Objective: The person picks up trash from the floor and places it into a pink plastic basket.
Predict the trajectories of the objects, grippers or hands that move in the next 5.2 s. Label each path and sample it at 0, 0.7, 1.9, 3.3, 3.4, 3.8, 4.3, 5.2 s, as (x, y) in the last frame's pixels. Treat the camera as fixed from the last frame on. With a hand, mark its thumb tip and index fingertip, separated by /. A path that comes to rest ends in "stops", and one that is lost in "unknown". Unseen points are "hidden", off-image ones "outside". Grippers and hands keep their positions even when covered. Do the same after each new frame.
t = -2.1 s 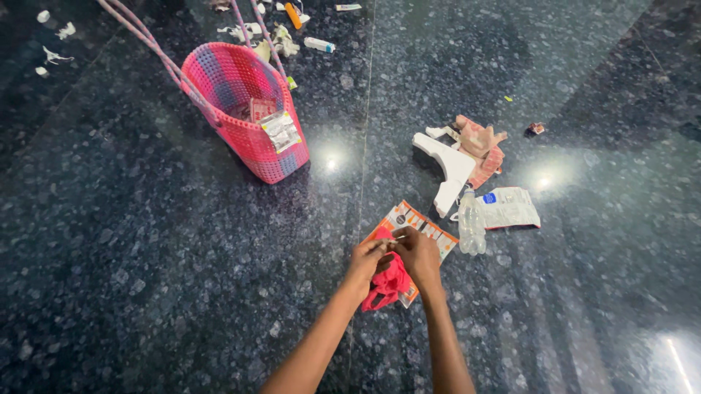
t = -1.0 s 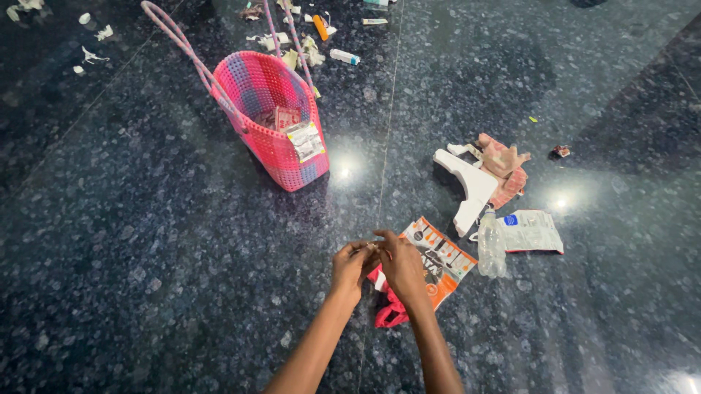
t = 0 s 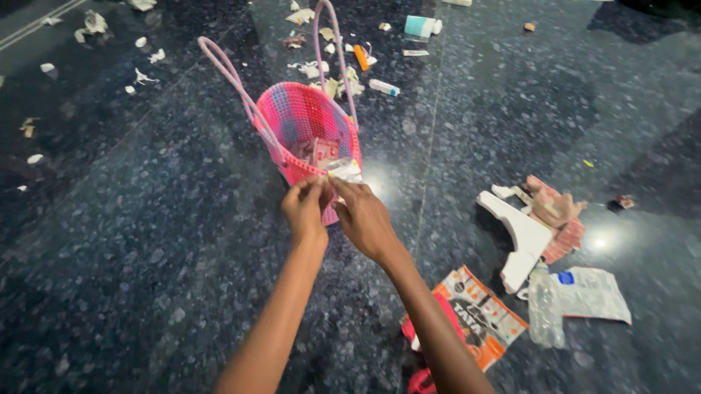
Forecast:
red cloth: (436, 334) (436, 334) (447, 351) (434, 277) (421, 276) stops
small white foam chunk: hidden hidden (425, 344) (359, 292) (358, 297) (364, 314) (379, 308) (348, 224)
left hand: (320, 181)/(317, 179) (308, 205)/(314, 200) (424, 344)/(416, 324) (367, 312)/(369, 294) (364, 313)/(368, 299) (365, 319)/(364, 306) (380, 305)/(372, 304) (340, 239)/(341, 219)
right hand: (339, 208)/(334, 179) (358, 242)/(357, 216) (460, 318)/(455, 305) (468, 273)/(472, 257) (454, 276)/(458, 259) (401, 301)/(403, 287) (386, 312)/(384, 295) (355, 227)/(358, 216)

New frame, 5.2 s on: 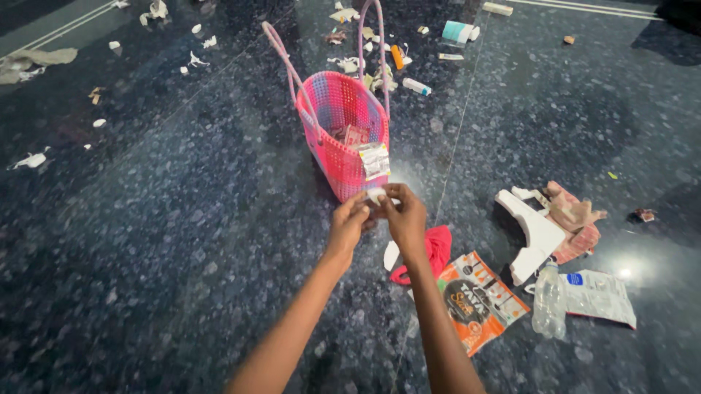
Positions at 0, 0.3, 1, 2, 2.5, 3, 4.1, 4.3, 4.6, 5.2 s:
small white foam chunk: (376, 196) (370, 119) hidden hidden hidden hidden hidden hidden hidden hidden
oblong white foam piece: (391, 255) (391, 255) (391, 255) (388, 276) (381, 272) (380, 265) (388, 175) (388, 148) (339, 126) hidden
left hand: (367, 208)/(369, 192) (358, 137)/(357, 122) (386, 252)/(386, 243) (386, 289)/(379, 278) (378, 277)/(373, 271) (370, 270)/(370, 262) (378, 191)/(373, 169) (377, 169)/(378, 151) (358, 158)/(363, 143) (389, 237)/(394, 234)
right hand: (382, 198)/(385, 189) (369, 131)/(379, 107) (400, 230)/(399, 221) (395, 258)/(395, 247) (392, 273)/(394, 262) (393, 269)/(396, 259) (398, 189)/(405, 192) (395, 164)/(402, 167) (366, 127)/(390, 110) (422, 228)/(432, 217)

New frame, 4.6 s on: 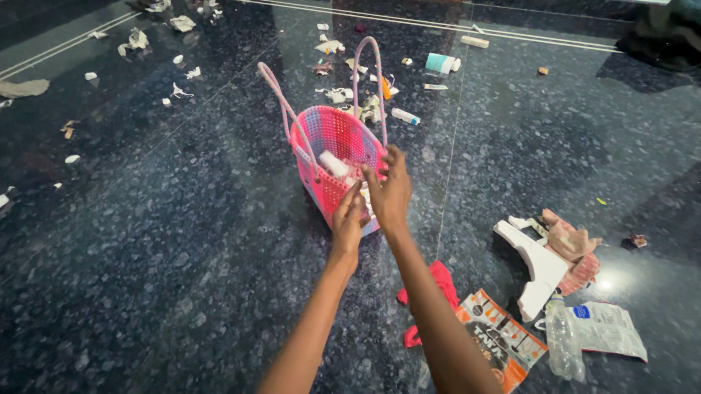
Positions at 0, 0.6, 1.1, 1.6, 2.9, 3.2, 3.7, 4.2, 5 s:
small whitish wrapper scrap: hidden hidden hidden hidden (448, 326) (451, 323) (454, 331) (451, 335) (428, 325)
left hand: (357, 198)/(360, 181) (387, 275)/(391, 271) (427, 376)/(426, 340) (427, 373)/(428, 347) (435, 335)/(441, 322) (441, 331)/(446, 321) (450, 345)/(450, 334) (448, 352)/(452, 343) (425, 328)/(418, 314)
right hand: (364, 166)/(389, 148) (423, 267)/(434, 254) (450, 375)/(454, 357) (465, 349)/(467, 343) (463, 335)/(464, 330) (453, 332)/(456, 318) (451, 336)/(451, 327) (449, 347)/(444, 324) (433, 343)/(430, 314)

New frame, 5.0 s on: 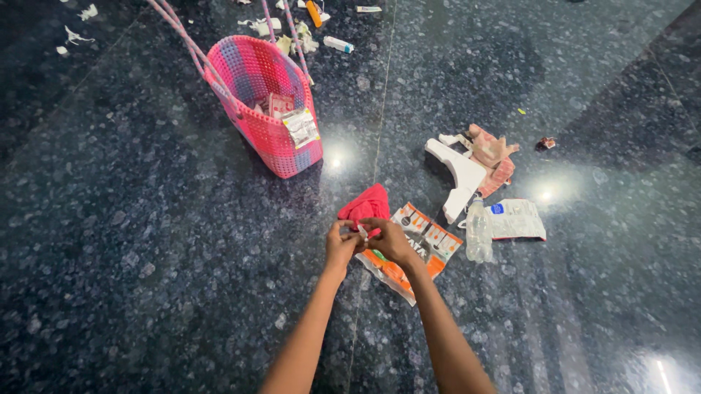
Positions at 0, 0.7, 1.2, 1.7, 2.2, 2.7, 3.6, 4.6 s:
left hand: (362, 235)/(354, 225) (359, 228)/(358, 220) (344, 224)/(341, 219) (344, 223)/(341, 216) (341, 219)/(337, 215) (339, 217)/(340, 217) (299, 139)/(301, 138) (289, 167)/(302, 157)
right hand: (367, 245)/(362, 222) (365, 221)/(364, 216) (354, 232)/(346, 223) (352, 224)/(347, 220) (346, 216)/(348, 215) (344, 219)/(342, 190) (294, 159)/(300, 125) (320, 177)/(322, 154)

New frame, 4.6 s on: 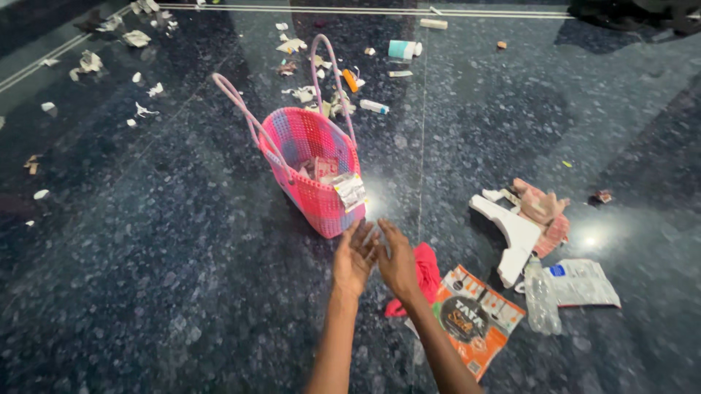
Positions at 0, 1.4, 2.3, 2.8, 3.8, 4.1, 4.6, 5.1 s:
tiny brownish scrap: hidden hidden (433, 324) (423, 311) (393, 284) (385, 244) hidden hidden
left hand: (346, 233)/(357, 222) (425, 338)/(430, 322) (424, 324)/(425, 316) (419, 311)/(418, 308) (385, 285)/(392, 280) (377, 243)/(379, 232) (300, 177)/(306, 162) (347, 242)/(358, 233)
right hand: (379, 245)/(381, 222) (433, 330)/(441, 331) (431, 325)/(428, 326) (422, 312)/(421, 313) (399, 284)/(398, 285) (387, 247)/(384, 248) (349, 157)/(348, 154) (398, 229)/(396, 224)

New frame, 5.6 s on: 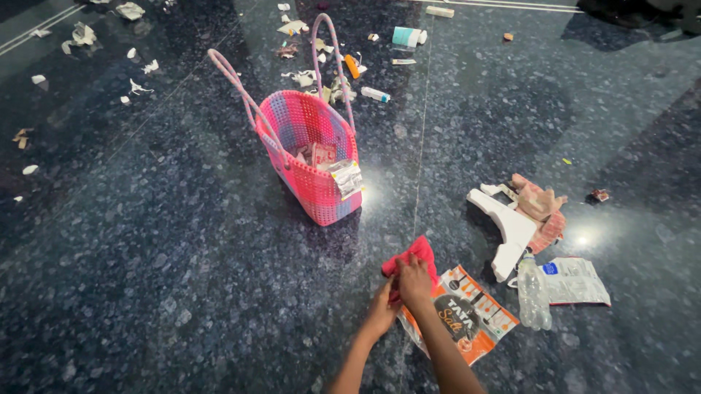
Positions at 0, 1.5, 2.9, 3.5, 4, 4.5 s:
red cloth: (412, 264) (429, 278) (383, 288) (382, 275) (390, 275) (376, 286)
orange Tata Salt packet: (459, 317) (416, 351) (216, 280) stops
left hand: (403, 298)/(395, 271) (396, 276)/(396, 274) (310, 280)/(284, 262) (388, 284)/(373, 254) (385, 279)/(388, 266) (374, 273)/(374, 260)
right hand: (400, 273)/(398, 257) (431, 273)/(428, 266) (403, 269)/(391, 267) (385, 275)/(381, 278) (397, 262)/(409, 252) (384, 268)/(383, 261)

